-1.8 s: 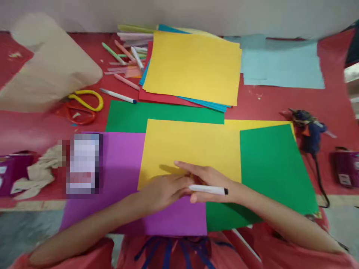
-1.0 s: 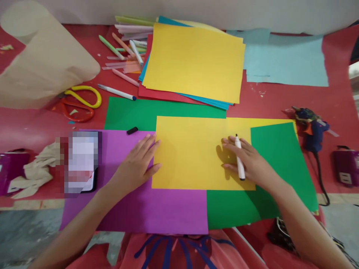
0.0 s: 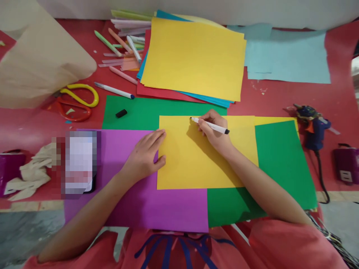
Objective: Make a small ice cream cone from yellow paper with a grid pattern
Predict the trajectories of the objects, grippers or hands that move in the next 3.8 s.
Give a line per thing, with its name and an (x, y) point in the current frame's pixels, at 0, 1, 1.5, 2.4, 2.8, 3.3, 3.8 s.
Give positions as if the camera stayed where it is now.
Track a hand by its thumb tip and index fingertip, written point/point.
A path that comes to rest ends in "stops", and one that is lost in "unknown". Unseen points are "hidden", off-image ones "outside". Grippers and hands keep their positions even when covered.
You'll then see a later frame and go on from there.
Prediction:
white marker with black end: (210, 126) (200, 129) (192, 132) (185, 141) (184, 145) (184, 153) (186, 162)
left hand: (163, 154)/(168, 134) (163, 153)/(164, 131) (157, 148)/(159, 128) (157, 148)/(158, 127) (157, 148)/(159, 128) (157, 148)/(161, 128) (161, 147)/(160, 128)
right hand: (198, 119)/(202, 123) (188, 124)/(192, 128) (180, 128)/(184, 132) (171, 140)/(175, 143) (171, 147)/(175, 149) (170, 158)/(175, 160) (175, 171)/(180, 171)

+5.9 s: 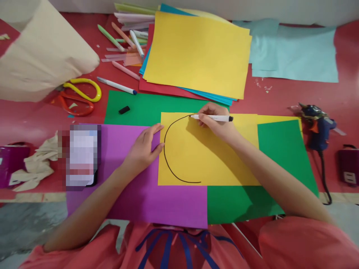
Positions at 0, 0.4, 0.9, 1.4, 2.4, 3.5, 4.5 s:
white marker with black end: (213, 117) (214, 116) (227, 120) (239, 126) (252, 162) (225, 189) (222, 144)
black marker cap: (124, 110) (124, 110) (124, 110) (124, 110) (124, 110) (124, 110) (150, 121)
left hand: (163, 143)/(162, 124) (163, 143)/(162, 124) (163, 143)/(162, 125) (163, 143)/(163, 125) (163, 143)/(162, 125) (163, 143)/(163, 125) (150, 124)/(150, 120)
right hand: (199, 116)/(201, 118) (200, 114)/(203, 118) (213, 117)/(216, 121) (224, 122)/(225, 126) (230, 155)/(241, 163) (209, 183)/(218, 190) (223, 142)/(214, 141)

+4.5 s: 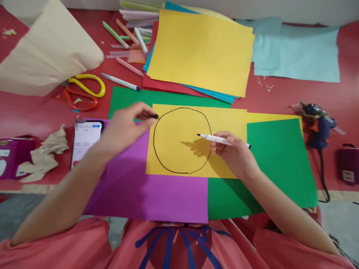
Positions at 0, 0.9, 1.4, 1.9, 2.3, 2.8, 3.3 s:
yellow paper sheet: (199, 141) (199, 141) (199, 141) (199, 141) (199, 141) (202, 143) (210, 153)
white marker with black end: (223, 140) (211, 158) (149, 101) stops
black marker cap: (153, 117) (183, 156) (132, 108) stops
red and yellow scissors: (73, 90) (73, 90) (73, 90) (81, 82) (193, 155) (250, 161) (254, 167)
curled beige paper: (49, 49) (49, 49) (49, 49) (45, 36) (78, 37) stops
left hand: (153, 119)/(153, 116) (189, 157)/(189, 158) (110, 98)/(110, 93) (97, 93)/(90, 94) (197, 175)/(199, 176) (184, 127)/(192, 116) (173, 124)/(175, 120)
right hand: (225, 138)/(216, 138) (209, 155)/(208, 157) (228, 148)/(222, 141) (232, 159)/(224, 157) (201, 161)/(189, 152) (237, 173)/(229, 154) (260, 165)/(238, 158)

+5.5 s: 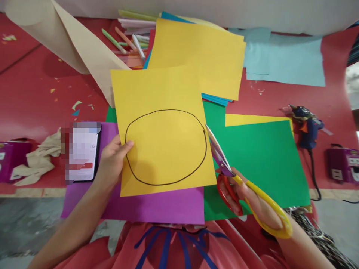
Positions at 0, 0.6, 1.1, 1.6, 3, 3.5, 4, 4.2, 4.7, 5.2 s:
yellow paper sheet: (162, 131) (161, 129) (161, 129) (164, 131) (170, 129) (169, 128) (176, 131) (177, 133) (174, 133) (178, 140)
left hand: (135, 139)/(134, 129) (136, 142)/(133, 131) (136, 143)/(131, 130) (136, 145)/(129, 129) (141, 145)/(138, 134) (139, 144)/(138, 134) (140, 146)/(140, 132) (142, 146)/(142, 134) (140, 146)/(140, 131) (144, 146)/(144, 135)

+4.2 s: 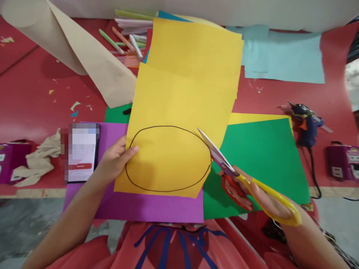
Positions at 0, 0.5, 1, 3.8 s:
yellow paper sheet: (175, 132) (173, 133) (176, 139) (178, 152)
red and yellow scissors: (237, 179) (237, 180) (234, 180) (228, 179)
left hand: (141, 146)/(140, 133) (138, 146)/(138, 131) (142, 146)/(143, 134) (142, 161)/(138, 150)
right hand: (249, 184)/(222, 180) (249, 191)/(225, 182) (247, 187)/(219, 182) (239, 177)/(213, 180)

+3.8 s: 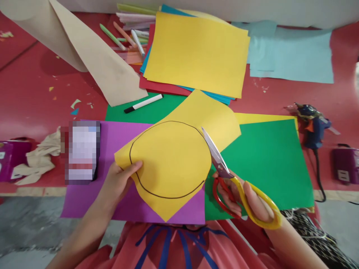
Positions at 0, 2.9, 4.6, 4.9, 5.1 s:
yellow paper sheet: (179, 152) (175, 151) (175, 156) (175, 155) (177, 159)
left hand: (143, 161)/(139, 149) (139, 158)/(133, 144) (140, 160)/(140, 153) (142, 159)/(143, 150) (144, 161)/(143, 154)
right hand: (243, 180)/(215, 181) (242, 179)/(219, 189) (238, 186)/(218, 186) (245, 182)/(222, 189) unknown

